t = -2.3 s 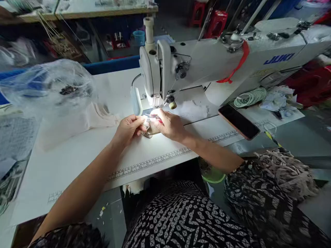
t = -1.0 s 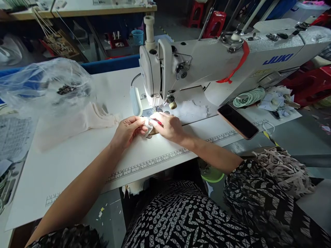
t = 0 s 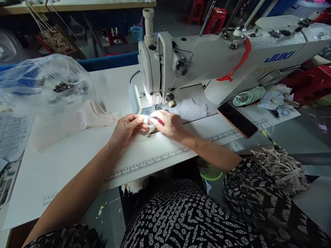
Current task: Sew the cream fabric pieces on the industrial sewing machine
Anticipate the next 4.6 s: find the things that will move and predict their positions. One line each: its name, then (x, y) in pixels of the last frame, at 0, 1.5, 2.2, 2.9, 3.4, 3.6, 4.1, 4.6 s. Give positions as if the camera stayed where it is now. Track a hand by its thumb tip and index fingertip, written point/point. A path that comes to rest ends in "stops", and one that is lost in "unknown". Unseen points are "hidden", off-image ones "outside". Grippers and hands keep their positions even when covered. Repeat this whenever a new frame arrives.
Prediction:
cream fabric piece: (141, 133) (140, 135) (139, 136) (139, 137) (138, 137) (136, 139) (136, 139) (141, 138)
small white fabric piece: (149, 127) (150, 130) (150, 131) (150, 133) (154, 132) (159, 135) stops
right hand: (151, 118)/(151, 119) (151, 120)/(151, 118) (153, 118)/(154, 117) (148, 122)/(154, 122) (153, 120)/(159, 120) (149, 122)/(156, 123) stops

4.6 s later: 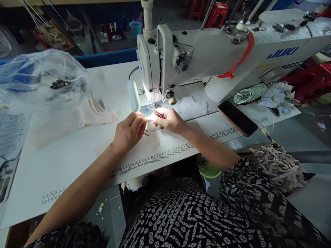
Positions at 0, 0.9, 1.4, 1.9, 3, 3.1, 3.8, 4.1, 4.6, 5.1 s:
small white fabric piece: (160, 134) (156, 135) (151, 129) stops
left hand: (145, 122)/(144, 125) (154, 123)/(147, 126) (149, 118)/(143, 122) (148, 120)/(144, 122) (148, 118)/(145, 121) stops

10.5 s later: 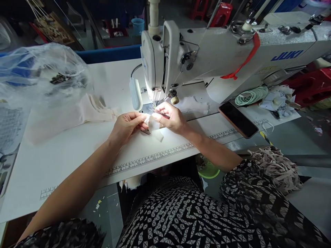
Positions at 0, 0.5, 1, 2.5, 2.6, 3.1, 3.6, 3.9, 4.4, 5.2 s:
left hand: (148, 118)/(147, 119) (149, 115)/(146, 119) (149, 122)/(142, 127) (151, 119)/(144, 125) (150, 120)/(144, 125) (153, 122)/(149, 124) (148, 118)/(144, 121) stops
right hand: (152, 117)/(155, 114) (152, 116)/(157, 119) (158, 119)/(157, 121) (155, 116)/(156, 116) (151, 119)/(155, 119) (152, 117)/(157, 121) (156, 116)/(153, 112) (154, 115)/(152, 114) stops

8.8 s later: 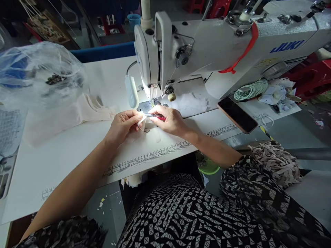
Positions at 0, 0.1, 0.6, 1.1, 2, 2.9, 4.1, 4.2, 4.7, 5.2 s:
red-handled thread snips: (158, 116) (158, 116) (158, 116) (159, 115) (165, 110) (167, 115) (255, 105) (255, 105) stops
cream fabric piece: (138, 132) (138, 132) (137, 132) (137, 133) (132, 140) (100, 144) (86, 146) (86, 146) (86, 146) (96, 142)
small white fabric piece: (150, 124) (150, 124) (150, 125) (151, 124) (157, 115) (162, 125) (136, 108) (137, 105) (153, 121) (156, 120)
left hand: (145, 117)/(140, 125) (145, 117)/(140, 125) (145, 116)/(141, 123) (147, 116)/(141, 125) (140, 120)/(135, 123) (128, 119)/(124, 115) (138, 106)/(133, 113) (140, 113)/(137, 117) (148, 131)/(149, 121) (96, 133)/(97, 136)
right hand: (151, 118)/(150, 115) (152, 118)/(150, 116) (149, 119)/(149, 114) (150, 117)/(150, 115) (157, 116)/(167, 117) (161, 122)/(166, 122) (246, 105)/(244, 100) (250, 105)/(248, 98) (205, 128)/(194, 121) (167, 127)/(163, 128)

